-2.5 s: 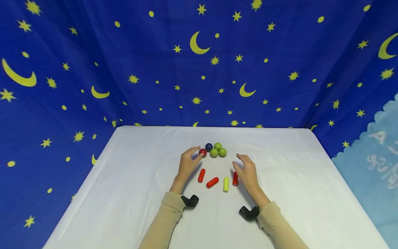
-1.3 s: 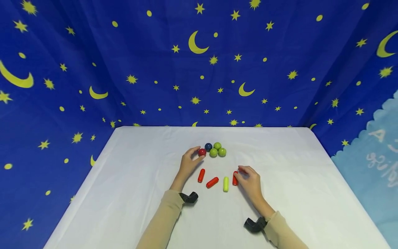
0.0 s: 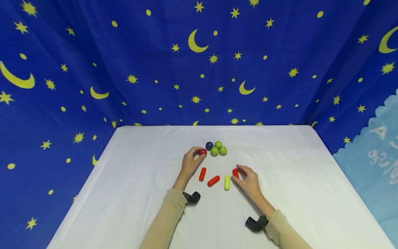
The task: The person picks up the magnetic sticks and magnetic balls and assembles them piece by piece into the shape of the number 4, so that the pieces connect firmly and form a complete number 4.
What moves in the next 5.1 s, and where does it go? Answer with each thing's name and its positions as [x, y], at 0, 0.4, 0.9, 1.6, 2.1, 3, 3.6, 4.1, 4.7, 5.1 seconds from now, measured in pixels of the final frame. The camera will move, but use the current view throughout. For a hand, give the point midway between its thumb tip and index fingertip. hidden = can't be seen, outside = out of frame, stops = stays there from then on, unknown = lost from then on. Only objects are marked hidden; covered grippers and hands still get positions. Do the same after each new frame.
red magnetic stick: [236, 176] [236, 175] [237, 173] [239, 170] [240, 166] [238, 160] [232, 158] [228, 158] [225, 158] [222, 158]
right hand: [232, 171] [232, 172] [233, 173] [234, 169] [235, 165] [234, 159] [229, 158] [224, 157] [221, 157] [219, 158]

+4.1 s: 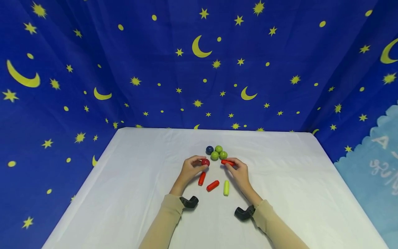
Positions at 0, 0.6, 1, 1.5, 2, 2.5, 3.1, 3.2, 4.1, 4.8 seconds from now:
red magnetic stick: [228, 163] [225, 162] [222, 163] [221, 163] [219, 164] [218, 165] [218, 165] [218, 165] [217, 164] [216, 162]
right hand: [224, 162] [221, 162] [219, 163] [216, 163] [216, 164] [214, 165] [214, 165] [214, 165] [217, 162] [220, 159]

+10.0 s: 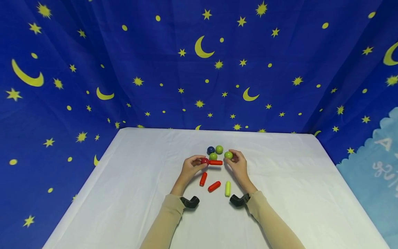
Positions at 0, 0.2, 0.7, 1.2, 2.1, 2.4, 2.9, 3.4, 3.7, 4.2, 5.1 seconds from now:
green magnetic ball: [228, 156] [228, 156] [228, 157] [227, 158] [226, 161] [226, 161] [226, 161] [225, 162] [224, 163] [222, 164] [220, 167]
left hand: [205, 161] [204, 161] [204, 160] [204, 160] [204, 161] [204, 160] [204, 160] [202, 158] [201, 157] stops
right hand: [226, 155] [226, 155] [225, 156] [224, 158] [223, 161] [223, 161] [223, 161] [222, 162] [221, 163] [219, 164] [216, 166]

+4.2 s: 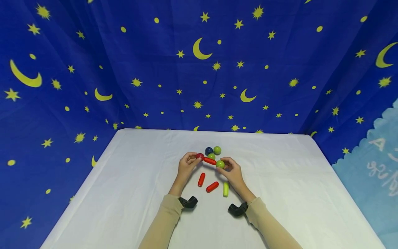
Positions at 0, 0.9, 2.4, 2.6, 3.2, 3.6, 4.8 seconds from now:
red magnetic stick: [210, 161] [209, 161] [202, 164] [202, 164] [199, 163] stops
green magnetic ball: [220, 165] [217, 167] [205, 173] [204, 173] [199, 173] stops
right hand: [217, 164] [214, 166] [203, 174] [202, 174] [202, 176] [202, 178] [202, 180]

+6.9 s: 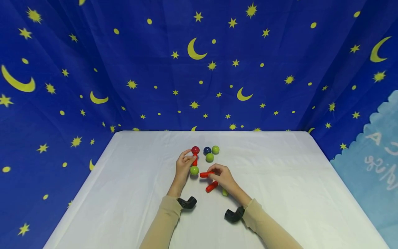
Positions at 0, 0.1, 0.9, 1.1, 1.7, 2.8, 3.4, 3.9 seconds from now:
right hand: [207, 174] [207, 174] [207, 172] [207, 172] [206, 173] [206, 174] [209, 168] [213, 161]

